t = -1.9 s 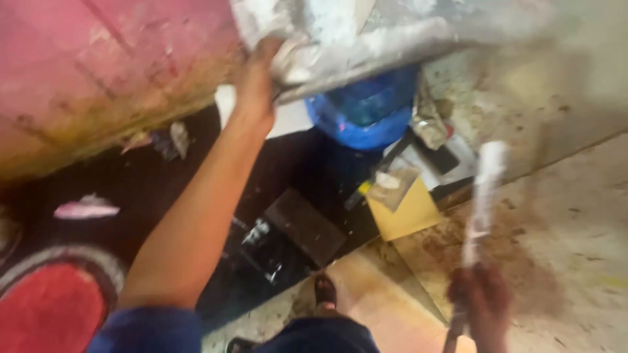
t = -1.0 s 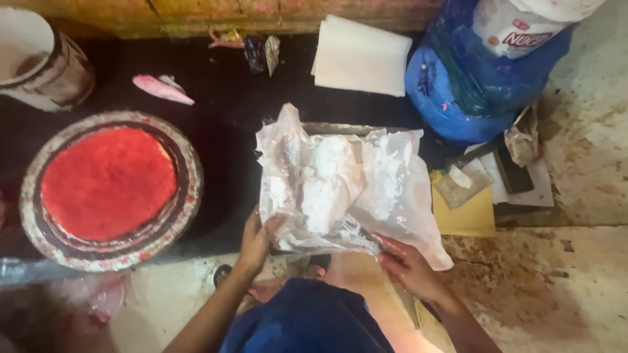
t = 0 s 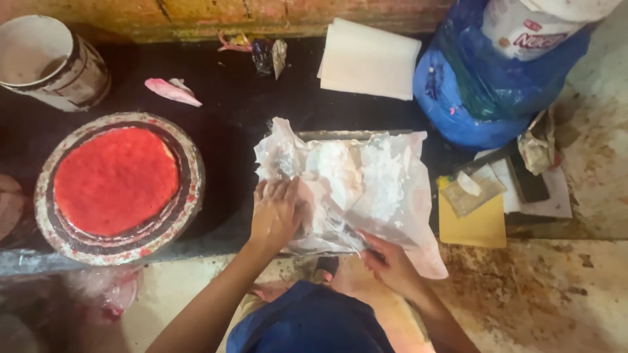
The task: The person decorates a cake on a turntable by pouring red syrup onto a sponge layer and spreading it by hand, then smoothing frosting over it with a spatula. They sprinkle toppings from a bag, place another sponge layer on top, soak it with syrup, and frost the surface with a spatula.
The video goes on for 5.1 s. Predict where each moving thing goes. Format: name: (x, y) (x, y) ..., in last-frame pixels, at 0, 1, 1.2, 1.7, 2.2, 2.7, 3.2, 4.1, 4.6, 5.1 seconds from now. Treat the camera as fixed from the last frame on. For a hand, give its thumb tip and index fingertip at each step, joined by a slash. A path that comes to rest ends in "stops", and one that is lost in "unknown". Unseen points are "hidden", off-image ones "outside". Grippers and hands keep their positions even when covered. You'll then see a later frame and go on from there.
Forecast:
long metal frosting knife with wooden handle: (361, 245) (100, 215) (83, 251) (129, 243) (139, 244) (142, 244) (164, 220) (159, 217) (161, 215) (149, 214)
left hand: (304, 204)/(296, 177) outside outside/(17, 260) (7, 267)/(27, 263) (3, 259)/(29, 254) (42, 277)/(66, 272) (15, 258)/(36, 252) (33, 259)/(63, 262) (30, 261)/(63, 256) (36, 270)/(68, 264)
right hand: (364, 255)/(358, 230) (125, 249)/(98, 219) (108, 264)/(78, 239) (137, 265)/(123, 245) (151, 263)/(133, 237) (157, 258)/(137, 236) (178, 246)/(150, 225) (170, 245)/(150, 223) (173, 248)/(148, 224) (159, 241)/(140, 218)

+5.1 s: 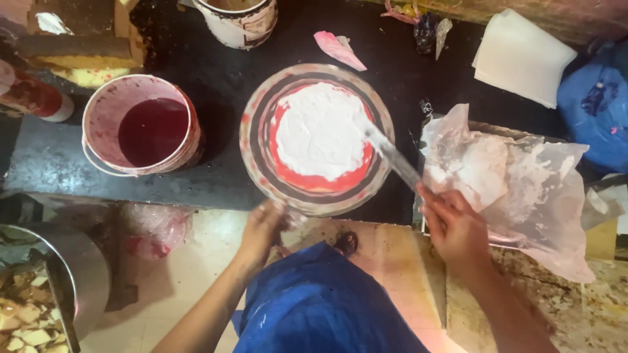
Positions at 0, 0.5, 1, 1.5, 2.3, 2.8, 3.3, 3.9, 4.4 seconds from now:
long metal frosting knife with wooden handle: (420, 188) (407, 208) (403, 211) (404, 213) (421, 203) (422, 197) (419, 192) (402, 189) (448, 103)
left hand: (282, 206)/(291, 207) (272, 194)/(282, 200) (278, 201)/(286, 203) (254, 178)/(266, 177) (261, 184)/(270, 183) (280, 198)/(288, 196) (243, 177)/(257, 177) (242, 185)/(258, 182) (360, 242)/(359, 206)
right hand: (420, 214)/(413, 190) (409, 230)/(405, 208) (405, 235)/(402, 209) (406, 235)/(402, 211) (415, 222)/(406, 199) (415, 219)/(410, 196) (410, 213)/(407, 192) (401, 215)/(396, 193) (406, 143)/(405, 134)

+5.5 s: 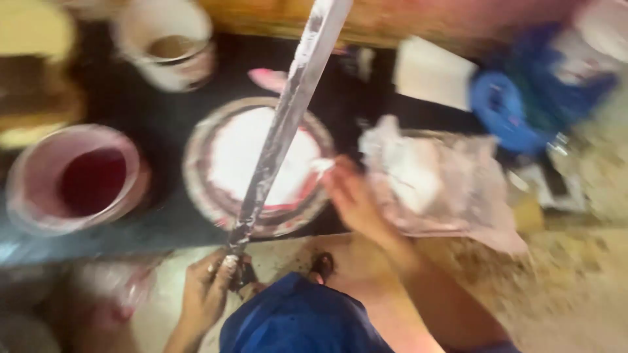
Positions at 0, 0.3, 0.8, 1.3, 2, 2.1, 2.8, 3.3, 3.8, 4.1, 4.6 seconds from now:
long metal frosting knife with wooden handle: (277, 142) (464, 167) (500, 259) (488, 266) (496, 271) (495, 272) (485, 262) (483, 237) (355, 211) (350, 218) (364, 202)
left hand: (233, 259)/(246, 257) (382, 252)/(385, 235) (448, 192)/(450, 163) (445, 191)/(455, 169) (484, 212)/(504, 171) (486, 214)/(506, 171) (432, 196)/(444, 157) (317, 212)/(309, 193) (225, 233)/(233, 235) (229, 231)/(238, 231) (229, 228)/(239, 228)
right hand: (321, 181)/(315, 174) (423, 202)/(418, 199) (508, 285)/(502, 272) (499, 279)/(485, 272) (509, 294)/(501, 292) (508, 296)/(501, 295) (493, 277)/(482, 259) (489, 268)/(481, 262) (374, 228)/(371, 220) (372, 233)/(370, 227) (375, 225)/(374, 217)

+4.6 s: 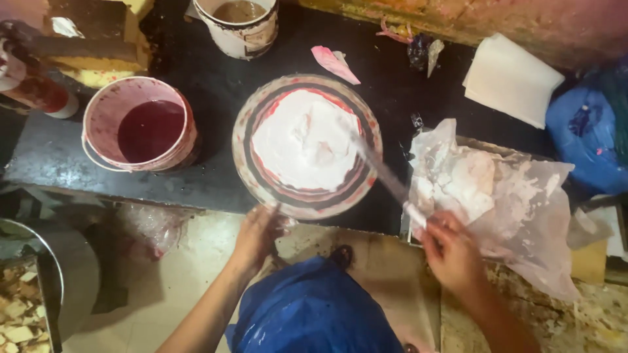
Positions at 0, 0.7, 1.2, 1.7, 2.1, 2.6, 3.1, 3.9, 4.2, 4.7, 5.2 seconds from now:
long metal frosting knife with wooden handle: (410, 208) (389, 221) (383, 214) (409, 210) (401, 211) (371, 222) (379, 219) (360, 226) (342, 227) (569, 230) (509, 256)
left hand: (269, 204)/(278, 207) (259, 198)/(269, 204) (251, 193)/(264, 202) (250, 190)/(259, 202) (253, 190)/(265, 195) (263, 196)/(275, 201) (293, 221)/(300, 217) (251, 181)/(264, 187) (241, 186)/(252, 183) (453, 302)/(454, 262) (371, 280)/(376, 276)
right hand: (417, 235)/(418, 226) (408, 242)/(406, 229) (401, 243)/(400, 232) (410, 238)/(411, 227) (406, 238)/(405, 229) (390, 245)/(390, 234) (387, 247)/(390, 236) (367, 257)/(370, 245) (377, 262)/(364, 243) (557, 243)/(544, 241) outside

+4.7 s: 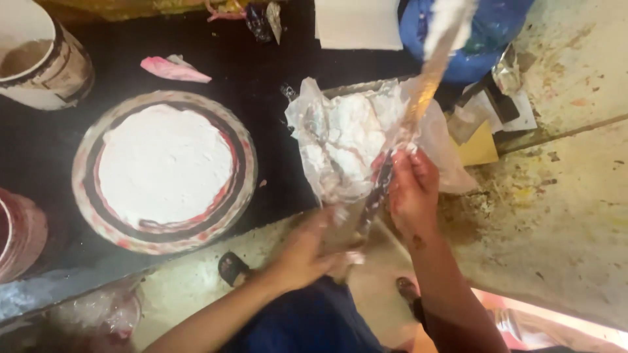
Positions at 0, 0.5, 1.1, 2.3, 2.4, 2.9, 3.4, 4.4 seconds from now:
long metal frosting knife with wooden handle: (402, 142) (378, 183) (293, 118) (308, 128) (313, 125) (297, 134) (310, 158) (333, 146)
round metal cake turntable: (164, 173) (164, 173) (164, 173) (164, 173) (164, 173) (150, 170) (141, 153) (141, 153)
round red-soaked sponge cake layer: (165, 168) (165, 168) (165, 168) (165, 168) (165, 168) (149, 163) (135, 146) (135, 146)
left hand: (345, 250)/(335, 213) (272, 268)/(278, 260) (207, 274)/(210, 256) (287, 244)/(270, 206) (268, 251)/(249, 212) (94, 261)/(83, 248) (135, 220)/(63, 181) (42, 226)/(71, 218)
right hand: (398, 158)/(389, 161) (475, 126)/(467, 125) (402, 129)/(395, 125) (317, 148)/(311, 127) (320, 141)/(320, 119) (322, 163)/(319, 142) (324, 179)/(327, 154) (338, 171)/(334, 150)

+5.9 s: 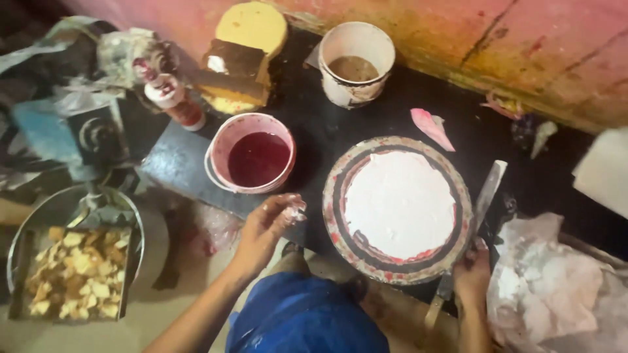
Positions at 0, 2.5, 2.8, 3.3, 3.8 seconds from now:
long metal frosting knife with wooden handle: (469, 243) (478, 171) stops
green tutti-frutti topping bag: hidden hidden (454, 52) (315, 132) (291, 172)
left hand: (291, 216)/(297, 202) (288, 73)/(316, 58) (296, 126)/(339, 122) (256, 124)/(308, 130) (255, 132)/(293, 141)

